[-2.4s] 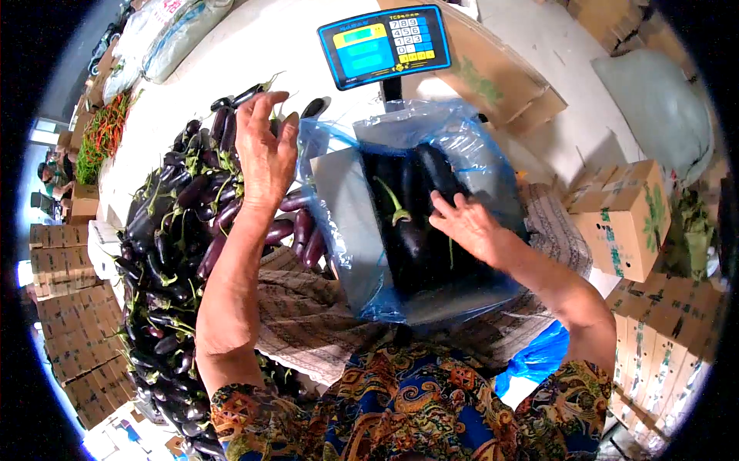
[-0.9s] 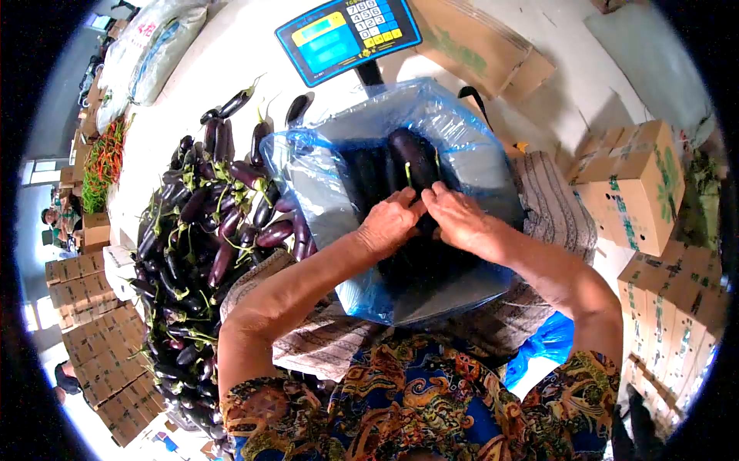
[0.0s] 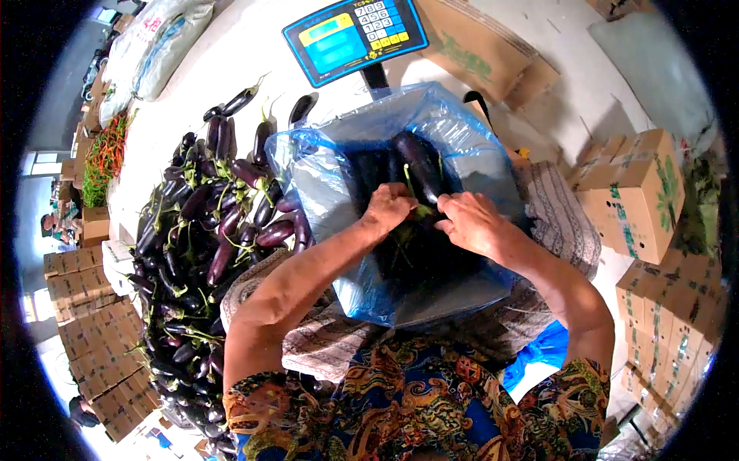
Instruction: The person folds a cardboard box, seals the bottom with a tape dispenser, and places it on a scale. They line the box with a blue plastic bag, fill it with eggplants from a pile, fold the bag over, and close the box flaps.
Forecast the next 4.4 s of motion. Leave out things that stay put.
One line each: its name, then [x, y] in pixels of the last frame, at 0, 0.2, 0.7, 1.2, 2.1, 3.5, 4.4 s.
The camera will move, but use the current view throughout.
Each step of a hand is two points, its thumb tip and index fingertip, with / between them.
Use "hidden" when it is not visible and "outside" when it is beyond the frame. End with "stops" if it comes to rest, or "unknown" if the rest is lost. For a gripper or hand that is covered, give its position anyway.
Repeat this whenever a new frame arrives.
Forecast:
cardboard box: [406, 213] [406, 213] [415, 207] [413, 188] stops
blue plastic bag: [402, 207] [402, 207] [414, 201] [410, 187] [412, 212] [429, 229] [424, 204]
left hand: [415, 201]/[408, 198] [404, 197]/[398, 175] [322, 151]/[322, 146] [322, 104]/[323, 94] [315, 165]/[309, 143] [385, 200]/[391, 186] [436, 253]/[437, 256]
right hand: [443, 220]/[448, 211] [468, 174]/[477, 147] [494, 166]/[495, 165] [465, 120]/[485, 74] [508, 194]/[514, 184] [485, 220]/[481, 203] [429, 264]/[421, 204]

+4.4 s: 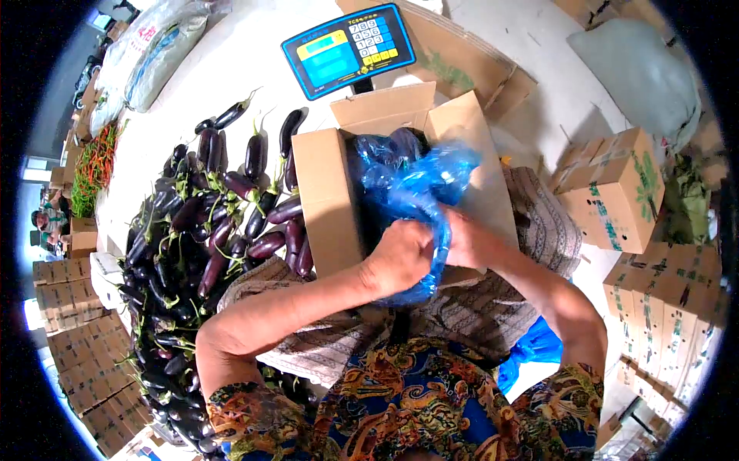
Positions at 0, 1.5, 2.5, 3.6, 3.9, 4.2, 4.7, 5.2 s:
blue plastic bag: [413, 207] [391, 195] [394, 190] [410, 190] [405, 195] [397, 191] stops
left hand: [428, 249]/[429, 252] [386, 186]/[388, 143] [455, 189]/[454, 177] [412, 177]/[426, 166] [385, 205]/[399, 193] [419, 204]/[429, 192] [397, 197]/[412, 179] [362, 120]/[369, 96]
right hand: [422, 259]/[412, 204] [401, 206]/[396, 202] [380, 175]/[380, 173] [395, 220]/[389, 210] [432, 194]/[426, 181] [409, 167]/[394, 166] [430, 187]/[419, 166] [392, 191]/[393, 186]

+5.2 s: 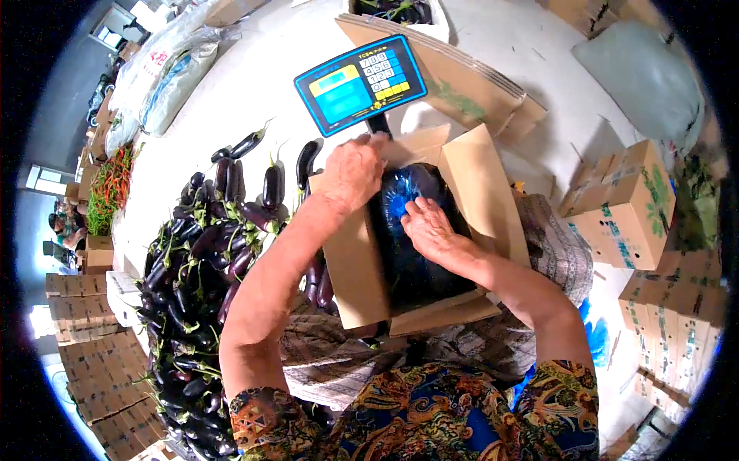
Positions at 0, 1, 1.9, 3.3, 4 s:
cardboard box: [418, 230] [419, 232] [417, 233] [397, 234] [408, 215]
blue plastic bag: [416, 225] [421, 229] [428, 225] [407, 237] hidden
left hand: [377, 162]/[383, 137] [387, 230]/[408, 193] [400, 244]/[416, 202] [408, 256]/[407, 210] [410, 180]/[388, 137]
right hand: [408, 226]/[409, 221] [437, 291]/[443, 268] [426, 291]/[422, 247] [436, 300]/[433, 253] [423, 277]/[422, 235]

